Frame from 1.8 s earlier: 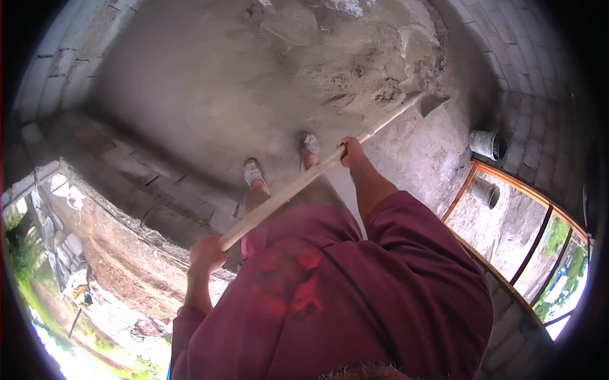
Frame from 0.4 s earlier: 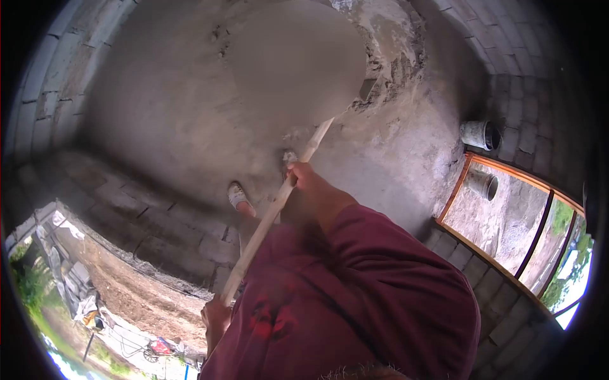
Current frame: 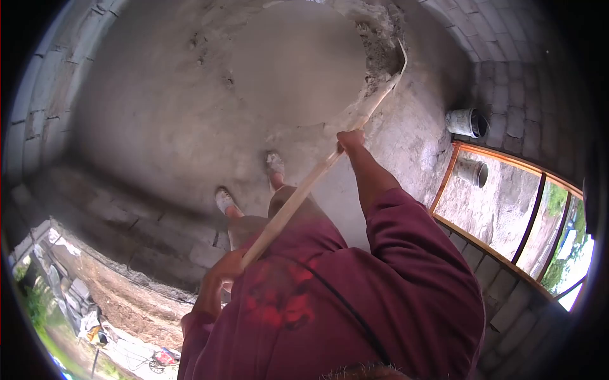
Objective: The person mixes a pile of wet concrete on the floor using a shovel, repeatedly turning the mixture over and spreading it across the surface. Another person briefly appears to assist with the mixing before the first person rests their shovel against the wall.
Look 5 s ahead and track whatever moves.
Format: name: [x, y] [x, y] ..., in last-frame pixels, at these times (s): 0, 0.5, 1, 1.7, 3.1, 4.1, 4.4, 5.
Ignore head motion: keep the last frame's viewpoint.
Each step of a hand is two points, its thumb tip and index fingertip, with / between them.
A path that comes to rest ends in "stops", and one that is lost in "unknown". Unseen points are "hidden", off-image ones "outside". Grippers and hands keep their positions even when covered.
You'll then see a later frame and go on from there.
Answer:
shovel with long bamboo handle: [331, 160] [362, 180] [306, 197] [368, 191] [315, 249] [413, 190] [427, 198] [411, 227]
left hand: [256, 271]/[254, 253] [232, 264]/[227, 248] [216, 288]/[214, 277] [251, 269]/[249, 259] [272, 378]/[269, 376] [401, 301]/[392, 297] [401, 296]/[394, 293] [423, 328]/[421, 327]
right hand: [341, 136]/[353, 135] [381, 157]/[399, 162] [311, 177]/[315, 179] [375, 176]/[374, 179] [300, 253]/[302, 251] [404, 178]/[410, 171] [418, 182]/[417, 179] [400, 234]/[400, 233]

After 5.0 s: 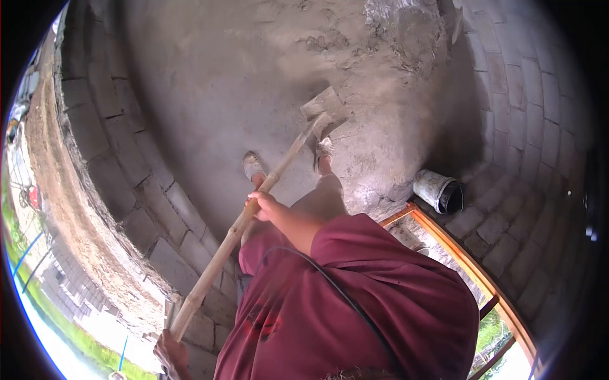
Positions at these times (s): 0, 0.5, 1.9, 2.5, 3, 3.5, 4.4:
shovel with long bamboo handle: [265, 187] [344, 177] [353, 237] [399, 191] [418, 184] [431, 195] [376, 211]
left hand: [174, 342]/[171, 337] [281, 323]/[278, 321] [316, 356]/[314, 354] [391, 313]/[389, 314] [401, 299]/[395, 297] [397, 299]/[388, 292] [364, 342]/[362, 341]
right hand: [249, 194]/[251, 194] [334, 168]/[336, 168] [341, 226]/[342, 225] [386, 188]/[386, 188] [407, 174]/[406, 173] [422, 166]/[425, 158] [362, 201]/[362, 201]

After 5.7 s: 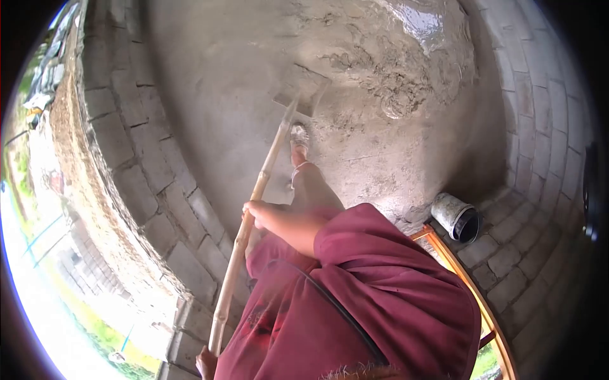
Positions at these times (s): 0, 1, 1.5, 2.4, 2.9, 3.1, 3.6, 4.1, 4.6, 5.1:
shovel with long bamboo handle: [257, 195] [274, 170] [241, 165] [205, 121] [266, 134] [275, 144] [277, 174] [355, 174] [408, 165] [486, 175]
left hand: [214, 351]/[210, 350] [167, 267]/[175, 256] [145, 258]/[144, 247] [120, 286]/[118, 280] [146, 271]/[144, 259] [151, 255]/[154, 244] [141, 249]/[144, 234] [195, 265]/[193, 247] [236, 231]/[239, 214] [374, 235]/[369, 213]
right hand: [243, 206]/[245, 205] [308, 150]/[324, 152] [276, 142]/[280, 143] [194, 127]/[198, 128] [265, 138]/[269, 141] [296, 129]/[313, 132] [284, 169]/[292, 157] [345, 168]/[351, 155] [399, 170]/[401, 156] [492, 165]/[487, 165]

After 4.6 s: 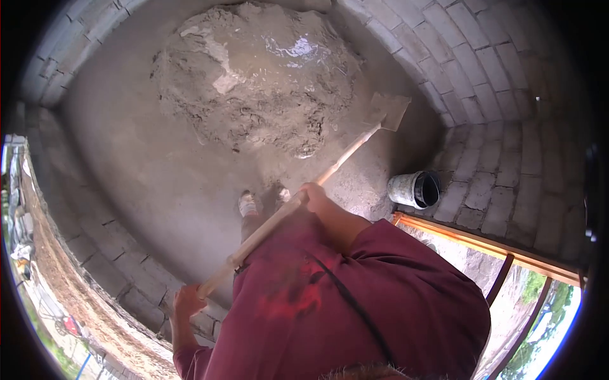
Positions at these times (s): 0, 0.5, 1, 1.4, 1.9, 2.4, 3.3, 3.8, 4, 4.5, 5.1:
shovel with long bamboo handle: [301, 197] [383, 152] [413, 119] [417, 98] [425, 120] [420, 106] [422, 119] [425, 118] [430, 119] [426, 112] [423, 84]
left hand: [205, 302]/[202, 291] [295, 263]/[285, 250] [371, 234]/[362, 228] [401, 188]/[396, 185] [484, 199]/[485, 199] [471, 164]/[471, 165] [480, 171]/[476, 174] [473, 180]/[467, 182] [478, 188]/[474, 190] [489, 172]/[487, 172] [475, 138]/[473, 139]
right hand: [306, 201]/[301, 190] [387, 139]/[382, 143] [410, 108]/[410, 114] [410, 88]/[411, 93] [418, 126]/[420, 128] [406, 106]/[406, 107] [413, 120]/[409, 117] [412, 114]/[408, 111] [418, 119]/[418, 118] [423, 119]/[423, 119] [409, 84]/[410, 83]

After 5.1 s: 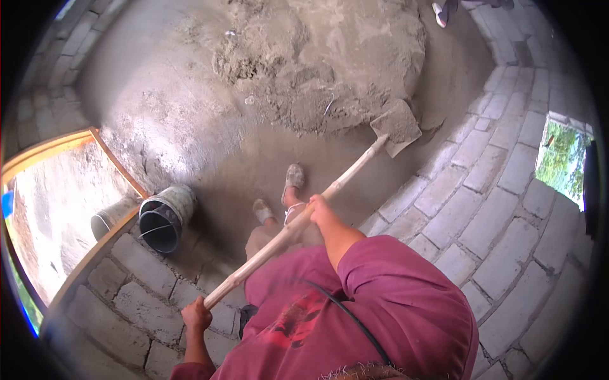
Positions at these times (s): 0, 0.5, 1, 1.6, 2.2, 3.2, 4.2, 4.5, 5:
shovel with long bamboo handle: [307, 214] [292, 202] [305, 236] [314, 252] [369, 211] [346, 243] [379, 219] [394, 212] [391, 209]
left hand: [204, 309]/[203, 306] [236, 328]/[231, 318] [242, 339]/[239, 328] [240, 375]/[236, 372] [301, 320]/[298, 316] [291, 344]/[289, 335] [334, 347]/[329, 346] [353, 330]/[349, 328] [355, 330]/[348, 324]
right hand: [310, 196]/[312, 198] [296, 179]/[300, 176] [315, 205]/[325, 200] [300, 249]/[302, 251] [364, 195]/[365, 197] [351, 211]/[361, 207] [367, 213]/[368, 214] [386, 198]/[384, 199] [383, 191]/[383, 189]

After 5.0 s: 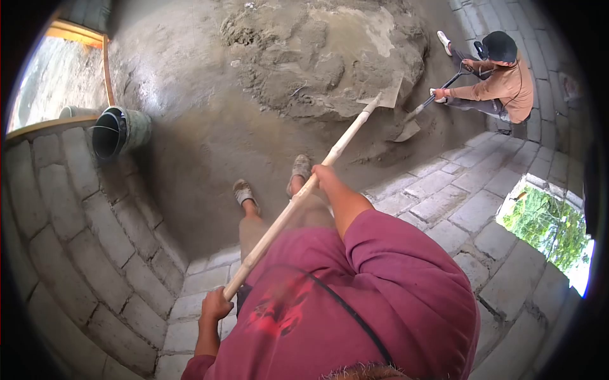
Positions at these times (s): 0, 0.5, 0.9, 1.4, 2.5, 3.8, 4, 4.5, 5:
shovel with long bamboo handle: [312, 182] [276, 196] [262, 216] [304, 205] [291, 172] [266, 191] [279, 195] [257, 195] [218, 193]
left hand: [230, 303]/[224, 294] [191, 306]/[187, 294] [153, 314]/[151, 309] [194, 299]/[193, 296] [220, 295]/[220, 287] [142, 262]/[142, 253] [145, 257]/[145, 250] [126, 235]/[130, 229] [102, 211]/[102, 209]
right hand: [313, 169]/[315, 169] [281, 180]/[288, 179] [258, 205]/[260, 206] [302, 195]/[303, 196] [295, 154]/[301, 153] [276, 174]/[276, 177] [288, 180]/[290, 181] [273, 180]/[275, 182] [248, 185]/[245, 185]

